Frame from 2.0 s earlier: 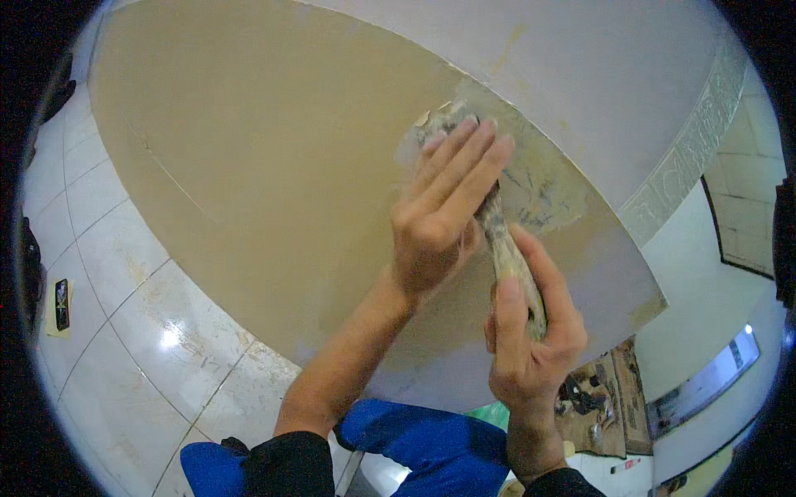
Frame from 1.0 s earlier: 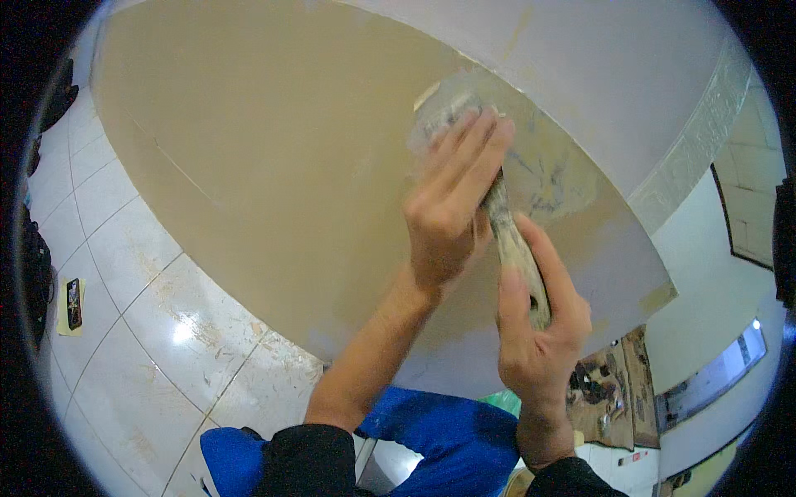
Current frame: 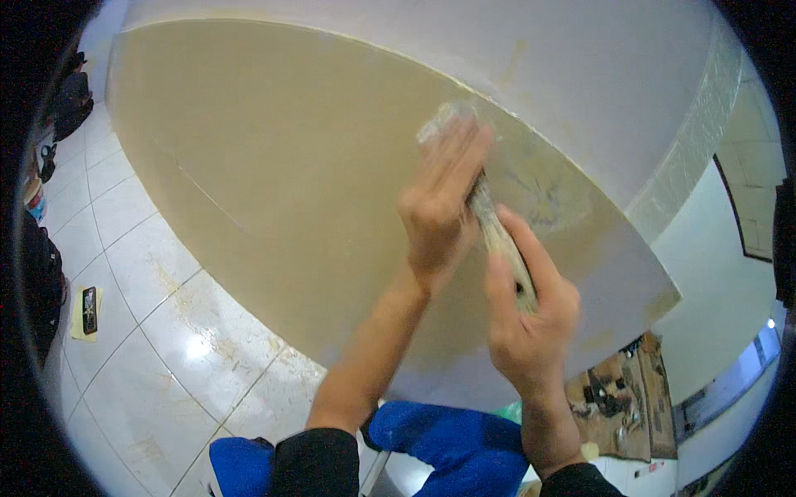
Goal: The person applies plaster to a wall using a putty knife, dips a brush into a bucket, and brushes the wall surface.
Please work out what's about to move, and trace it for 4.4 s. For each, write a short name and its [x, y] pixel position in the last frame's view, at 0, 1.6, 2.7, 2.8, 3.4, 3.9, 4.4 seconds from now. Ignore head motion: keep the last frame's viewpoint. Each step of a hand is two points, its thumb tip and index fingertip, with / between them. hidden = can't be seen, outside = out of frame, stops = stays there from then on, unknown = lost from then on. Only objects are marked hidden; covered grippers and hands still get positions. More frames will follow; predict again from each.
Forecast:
plaster-stained putty knife: [483, 205] [299, 279] [313, 288] [319, 295] [294, 287] [302, 286] [287, 281]
left hand: [477, 171]/[486, 131] [377, 243]/[366, 219] [384, 253]/[379, 231] [389, 262]/[383, 238] [366, 250]/[362, 227] [375, 253]/[365, 228] [363, 249]/[352, 227]
right hand: [493, 262]/[505, 217] outside outside outside outside outside outside

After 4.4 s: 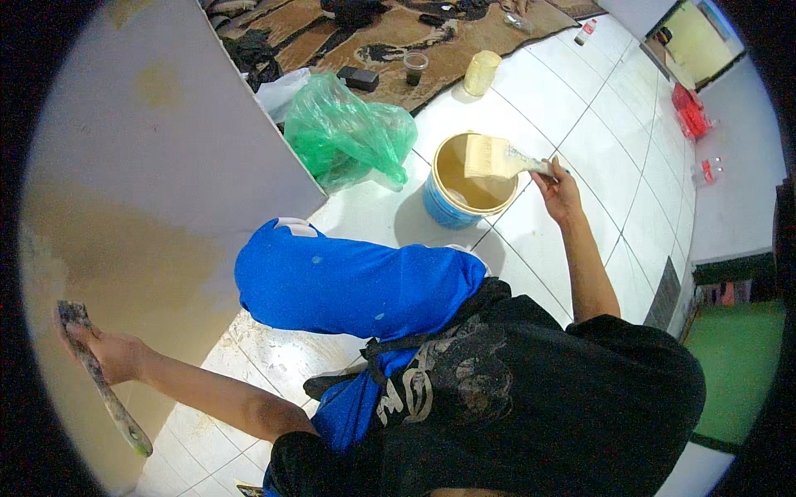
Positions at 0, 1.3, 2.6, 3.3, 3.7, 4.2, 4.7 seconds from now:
plaster-stained putty knife: [99, 380] [115, 466] [128, 464] [135, 464] stops
wide blue-handled paintbrush: [512, 162] outside hidden hidden hidden hidden [62, 269]
right hand: [558, 157]/[542, 162] outside [58, 303]/[48, 303] [51, 279]/[38, 292] unknown

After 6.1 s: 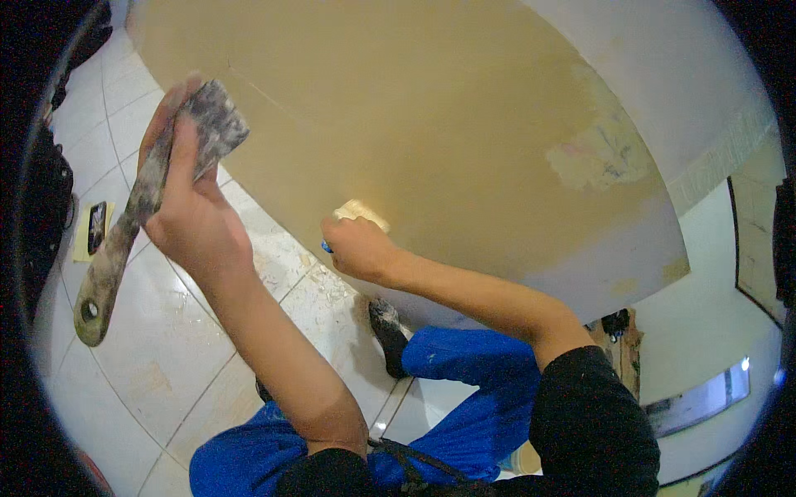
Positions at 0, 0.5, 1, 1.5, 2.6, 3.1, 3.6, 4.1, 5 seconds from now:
plaster-stained putty knife: [137, 209] [151, 209] [123, 227] [130, 232] [159, 216] [153, 222] [169, 196] [178, 190] [121, 222]
wide blue-handled paintbrush: [351, 224] [482, 87] [321, 195] [526, 106] [566, 101] [360, 164] [422, 233] [443, 228] [422, 286]
left hand: [185, 121]/[174, 95] [192, 135]/[189, 114] [160, 153]/[155, 122] [164, 156]/[157, 133] [189, 150]/[188, 125] [186, 157]/[184, 136] [213, 154]/[204, 132] [238, 122]/[236, 97] [173, 140]/[195, 84]
right hand: [337, 248]/[335, 238] [476, 134]/[475, 108] [325, 215]/[319, 207] [543, 114]/[531, 93] [592, 107]/[586, 88] [363, 180]/[359, 173] [435, 233]/[428, 226] [458, 254]/[449, 243] [436, 294]/[430, 288]

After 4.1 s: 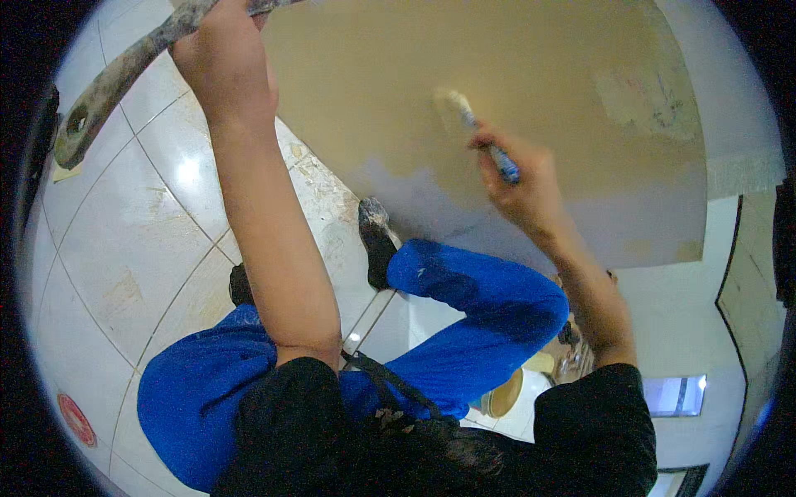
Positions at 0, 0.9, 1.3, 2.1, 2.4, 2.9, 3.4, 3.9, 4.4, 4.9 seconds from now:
plaster-stained putty knife: [164, 34] [81, 61] [101, 72] [113, 93] [108, 101] [144, 71] [152, 67] [180, 53] [228, 14] [301, 3]
wide blue-handled paintbrush: [473, 124] [430, 188] [447, 169] [442, 143] [444, 143] [466, 168] [421, 188] [628, 290] [524, 390] [503, 381]
right hand: [483, 157]/[477, 142] [444, 200]/[438, 192] [458, 193]/[453, 183] [455, 171]/[448, 158] [463, 175]/[456, 163] [484, 196]/[477, 186] [429, 216]/[423, 206] [659, 305]/[662, 294] [537, 392]/[539, 390] [511, 381]/[517, 381]

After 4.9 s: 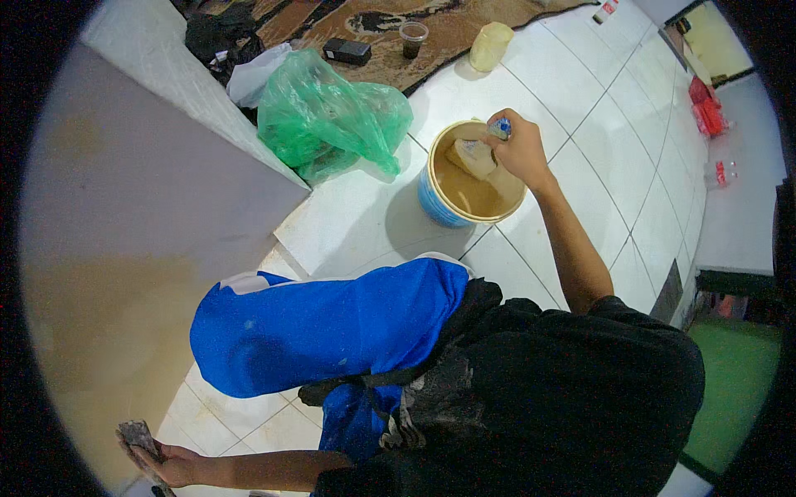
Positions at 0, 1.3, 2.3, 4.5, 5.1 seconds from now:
plaster-stained putty knife: [152, 470] [127, 372] hidden [61, 371] [66, 375]
left hand: [141, 440]/[126, 435] [145, 372]/[146, 356] unknown
right hand: [488, 134]/[494, 124] [138, 404]/[98, 395] unknown

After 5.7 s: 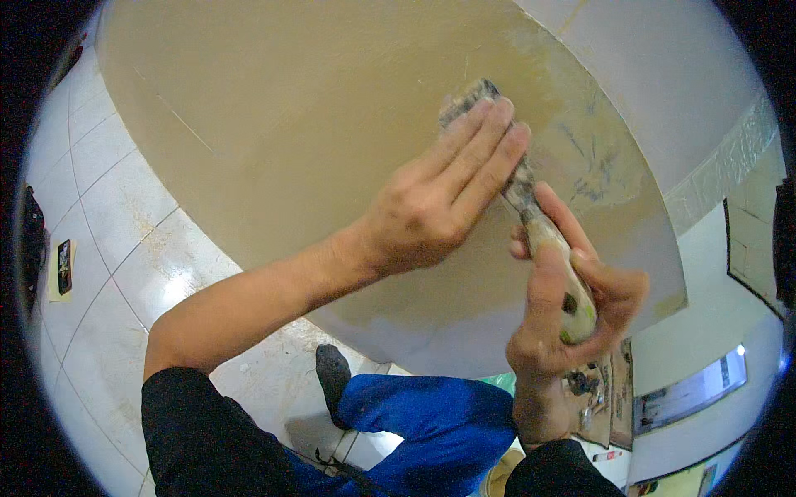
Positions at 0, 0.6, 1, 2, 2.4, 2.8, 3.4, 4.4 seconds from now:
plaster-stained putty knife: [525, 206] [505, 188] [493, 195] [518, 188] [524, 214] [529, 209] [512, 203] [529, 148]
left hand: [480, 181]/[518, 131] [470, 167]/[503, 111] [456, 163]/[488, 103] [485, 184]/[508, 106] [505, 216]/[525, 128] [493, 177]/[524, 108] [483, 176]/[518, 112] [529, 134]/[549, 80]
right hand: [556, 246]/[586, 254] [535, 235]/[573, 244] [519, 241]/[551, 244] [524, 234]/[529, 231] [537, 262]/[547, 267] [539, 239]/[545, 243] [526, 258]/[532, 262] [508, 243]/[514, 220]

